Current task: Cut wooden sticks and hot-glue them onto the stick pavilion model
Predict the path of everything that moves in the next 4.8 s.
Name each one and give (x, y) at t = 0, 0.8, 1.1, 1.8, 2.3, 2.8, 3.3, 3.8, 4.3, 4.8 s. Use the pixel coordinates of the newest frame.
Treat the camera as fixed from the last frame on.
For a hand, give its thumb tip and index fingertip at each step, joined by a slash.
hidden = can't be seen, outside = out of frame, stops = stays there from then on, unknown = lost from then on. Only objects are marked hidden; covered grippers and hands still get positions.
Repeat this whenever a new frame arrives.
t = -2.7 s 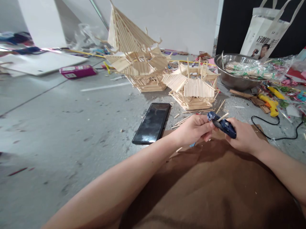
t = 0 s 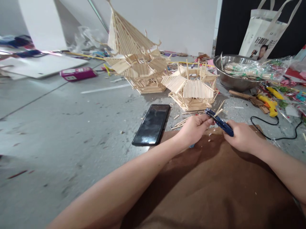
blue pipe cutter: (221, 123) (222, 122) (221, 123) (221, 122) (220, 123) (221, 124) (223, 120) (237, 106) (242, 116) (241, 117)
long wooden stick: (197, 130) (197, 133) (197, 136) (197, 130) (197, 131) (196, 135) (187, 126) (172, 124) (174, 126) (176, 128)
short wooden stick piece: (218, 113) (220, 113) (220, 113) (219, 112) (220, 113) (220, 114) (237, 123) (247, 129) (253, 133) (243, 129)
left hand: (213, 120)/(214, 127) (216, 120)/(212, 128) (216, 121)/(212, 129) (211, 119)/(210, 126) (215, 120)/(215, 125) (217, 121)/(210, 127) (205, 120)/(202, 125) (198, 120)/(195, 123) (199, 120)/(197, 122) (200, 121)/(198, 123)
right hand: (225, 134)/(225, 131) (226, 135)/(222, 123) (226, 136)/(223, 127) (225, 135)/(224, 130) (225, 135)/(223, 124) (225, 136)/(224, 128) (228, 131)/(230, 127) (235, 115)/(244, 107) (253, 127)/(254, 131) (254, 130)/(253, 129)

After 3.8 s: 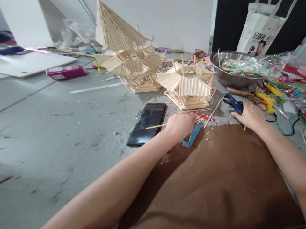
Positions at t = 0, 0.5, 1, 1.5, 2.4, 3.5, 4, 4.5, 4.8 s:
blue pipe cutter: (235, 104) (240, 114) stops
long wooden stick: (168, 124) (169, 126) (170, 128) (171, 131) stops
short wooden stick piece: (245, 127) (251, 131) (241, 127) (228, 122) (188, 97) (176, 94) (176, 94) (177, 95) (197, 109)
left hand: (196, 119)/(193, 122) (197, 119)/(195, 121) (198, 120)/(195, 121) (207, 119)/(209, 118) (190, 101)/(190, 106) (178, 97)/(180, 101) (179, 96)/(180, 101) (181, 99)/(180, 105) (197, 113)/(196, 119)
right hand: (233, 113)/(242, 105) (251, 125)/(252, 129) (252, 128)/(251, 127) (227, 124)/(224, 124) (200, 101)/(200, 98) (197, 115)/(198, 115) (196, 116)/(196, 116) (198, 112)/(198, 112) (199, 109)/(198, 106)

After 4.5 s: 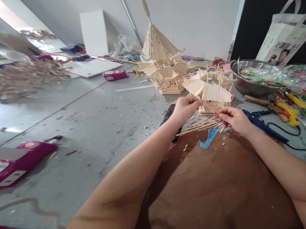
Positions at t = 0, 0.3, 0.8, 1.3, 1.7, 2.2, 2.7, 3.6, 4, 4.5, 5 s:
blue pipe cutter: (259, 122) (259, 122) (254, 118) (258, 108) (259, 108) (260, 116) (242, 121) (239, 125) stops
short wooden stick piece: (200, 99) (217, 113) (228, 121) (228, 121) (234, 127) (240, 134) (229, 119) (228, 124) stops
left hand: (203, 103)/(201, 107) (218, 117)/(215, 122) (227, 125)/(226, 128) (227, 124)/(225, 126) (233, 130)/(231, 132) (237, 137)/(233, 142) (227, 122)/(229, 124) (228, 126)/(229, 129) (226, 126)/(228, 129) (227, 125)/(229, 129) (227, 126)/(227, 132)
right hand: (218, 115)/(218, 115) (220, 113)/(218, 110) (247, 122)/(251, 118) (263, 114)/(265, 115) (257, 119)/(254, 121) (256, 126)/(236, 119) (243, 132)/(240, 119) (241, 135)/(239, 124) (242, 136)/(239, 124) (240, 136)/(238, 125) (238, 135)/(237, 123)

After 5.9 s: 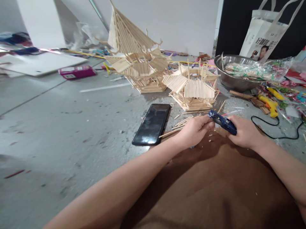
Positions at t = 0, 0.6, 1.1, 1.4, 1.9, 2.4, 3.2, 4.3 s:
short wooden stick piece: (213, 122) (211, 122) (208, 122) (210, 120) (209, 121) (209, 122) (209, 122) (183, 96)
left hand: (212, 124)/(211, 130) (210, 124)/(212, 129) (208, 123)/(208, 126) (210, 122)/(210, 122) (203, 124)/(210, 127) (208, 123)/(209, 129) (210, 125)/(210, 130) (187, 97)/(183, 103)
right hand: (225, 132)/(225, 123) (227, 132)/(223, 119) (225, 129)/(225, 119) (227, 131)/(224, 119) (227, 135)/(221, 121) (227, 134)/(222, 121) (226, 132)/(225, 125) (230, 124)/(230, 115)

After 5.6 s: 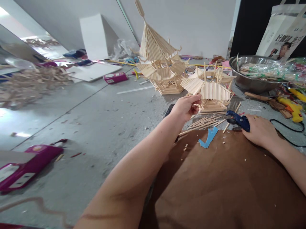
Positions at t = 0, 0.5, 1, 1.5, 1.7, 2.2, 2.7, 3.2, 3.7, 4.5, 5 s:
blue pipe cutter: (239, 121) (242, 116) (236, 123) (235, 124) stops
short wooden stick piece: (197, 93) (207, 104) (225, 119) (226, 122) (226, 122) (225, 122) (225, 122) (224, 123) stops
left hand: (202, 95)/(197, 98) (208, 106)/(206, 109) (225, 124)/(226, 125) (223, 125)/(227, 125) (223, 125)/(228, 126) (225, 125)/(226, 130) (222, 126)/(225, 134) (222, 126)/(226, 132) (222, 126)/(225, 132) (217, 126)/(224, 130) (220, 125)/(223, 133)
right hand: (244, 128)/(245, 117) (245, 125)/(245, 113) (240, 132)/(237, 118) (239, 133)/(237, 120) (239, 133)/(236, 121) (239, 133)/(236, 122) (240, 134)/(236, 122) (238, 133)/(238, 126) (242, 133)/(240, 126) (240, 135)/(237, 121) (240, 134)/(236, 122)

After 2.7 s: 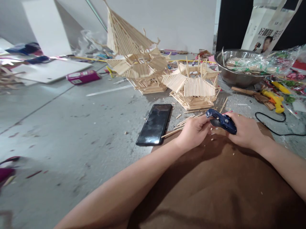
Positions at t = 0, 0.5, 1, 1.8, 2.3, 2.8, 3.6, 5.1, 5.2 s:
blue pipe cutter: (223, 121) (223, 122) (222, 121) (221, 121) (221, 121) (222, 122) (228, 114) (227, 118) (227, 118)
short wooden stick piece: (212, 120) (210, 121) (210, 121) (209, 119) (209, 121) (209, 121) (194, 101) (180, 90) (180, 89)
left hand: (209, 124)/(212, 132) (209, 124)/(213, 129) (209, 124)/(213, 129) (204, 124)/(211, 128) (207, 123)/(210, 130) (207, 124)/(211, 131) (197, 103)/(196, 112) (185, 93)/(185, 97) (185, 93)/(185, 97)
right hand: (227, 130)/(224, 118) (225, 130)/(226, 122) (229, 129)/(228, 121) (228, 131)/(225, 118) (228, 130)/(223, 118) (228, 131)/(225, 120) (234, 121)/(233, 112) (233, 124)/(232, 112) (233, 124)/(232, 112)

